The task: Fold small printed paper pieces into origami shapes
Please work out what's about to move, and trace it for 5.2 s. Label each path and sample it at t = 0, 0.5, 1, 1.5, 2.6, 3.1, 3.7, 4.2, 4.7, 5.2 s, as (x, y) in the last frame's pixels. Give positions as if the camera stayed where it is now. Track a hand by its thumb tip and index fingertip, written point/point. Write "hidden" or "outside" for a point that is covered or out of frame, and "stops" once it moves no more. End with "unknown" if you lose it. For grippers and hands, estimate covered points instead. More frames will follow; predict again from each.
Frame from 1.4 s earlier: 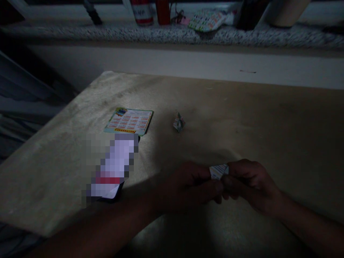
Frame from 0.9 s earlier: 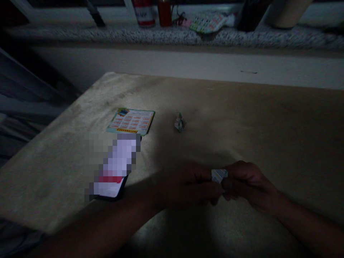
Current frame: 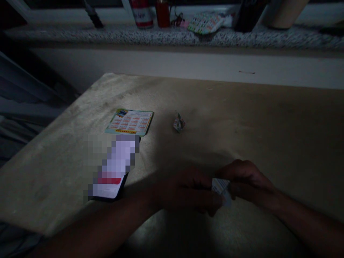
small folded printed paper: (221, 191) (218, 182) (216, 181) (216, 180) (218, 180) (223, 177) (216, 171) (210, 169) (213, 166) (213, 168)
left hand: (229, 204)/(208, 214) (223, 185)/(215, 200) (222, 181)/(211, 193) (222, 180)/(211, 190) (225, 175)/(225, 191) (229, 185)/(233, 196) (218, 174)/(208, 183) (214, 172)/(201, 184) (215, 173)/(211, 171) (214, 167)/(212, 168)
right hand: (228, 189)/(228, 200) (221, 177)/(229, 192) (221, 178)/(233, 193) (220, 176)/(235, 192) (223, 174)/(223, 189) (229, 169)/(231, 182) (220, 167)/(225, 182) (215, 170)/(225, 182) (216, 171)/(223, 180) (215, 166)/(216, 173)

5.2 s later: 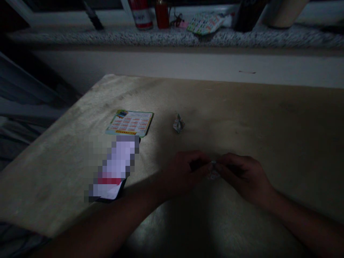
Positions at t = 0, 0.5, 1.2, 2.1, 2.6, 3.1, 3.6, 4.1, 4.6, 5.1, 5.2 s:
small folded printed paper: (213, 170) (211, 172) (213, 160) (234, 165) (224, 170) (216, 163) (216, 166) (215, 176) (214, 185) stops
left hand: (214, 168)/(212, 169) (212, 163)/(210, 168) (203, 153)/(202, 157) (223, 189)/(218, 188) (225, 178)/(218, 182) (215, 165)/(210, 171) (216, 167)/(211, 172) (218, 177)/(215, 186) (220, 182)/(222, 193) (222, 177)/(225, 193) (222, 180)/(224, 194)
right hand: (214, 167)/(215, 174) (214, 164)/(216, 173) (223, 155)/(221, 160) (242, 148)/(241, 153) (227, 161)/(227, 161) (219, 167)/(218, 173) (220, 168)/(219, 176) (217, 177)/(219, 189) (218, 178)/(222, 197) (217, 175)/(224, 193) (218, 175)/(223, 191)

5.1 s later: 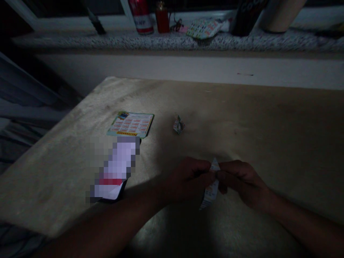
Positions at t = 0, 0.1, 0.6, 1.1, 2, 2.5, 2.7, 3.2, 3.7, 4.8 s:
small folded printed paper: (212, 183) (211, 184) (211, 194) (213, 183) (212, 168) (210, 162) (209, 162) (211, 165) (211, 164) (206, 160)
left hand: (221, 176)/(224, 192) (221, 179)/(223, 193) (220, 187)/(210, 196) (220, 176)/(220, 189) (217, 167)/(212, 178) (211, 160)/(209, 171) (211, 159)/(209, 172) (213, 164)/(206, 177) (212, 163)/(204, 175) (207, 160)/(205, 171)
right hand: (216, 175)/(223, 192) (217, 175)/(222, 191) (216, 180)/(226, 194) (222, 173)/(218, 188) (213, 173)/(222, 191) (211, 179)/(219, 196) (216, 176)/(216, 193) (211, 172)/(221, 193) (210, 173)/(217, 192) (209, 178)/(217, 190)

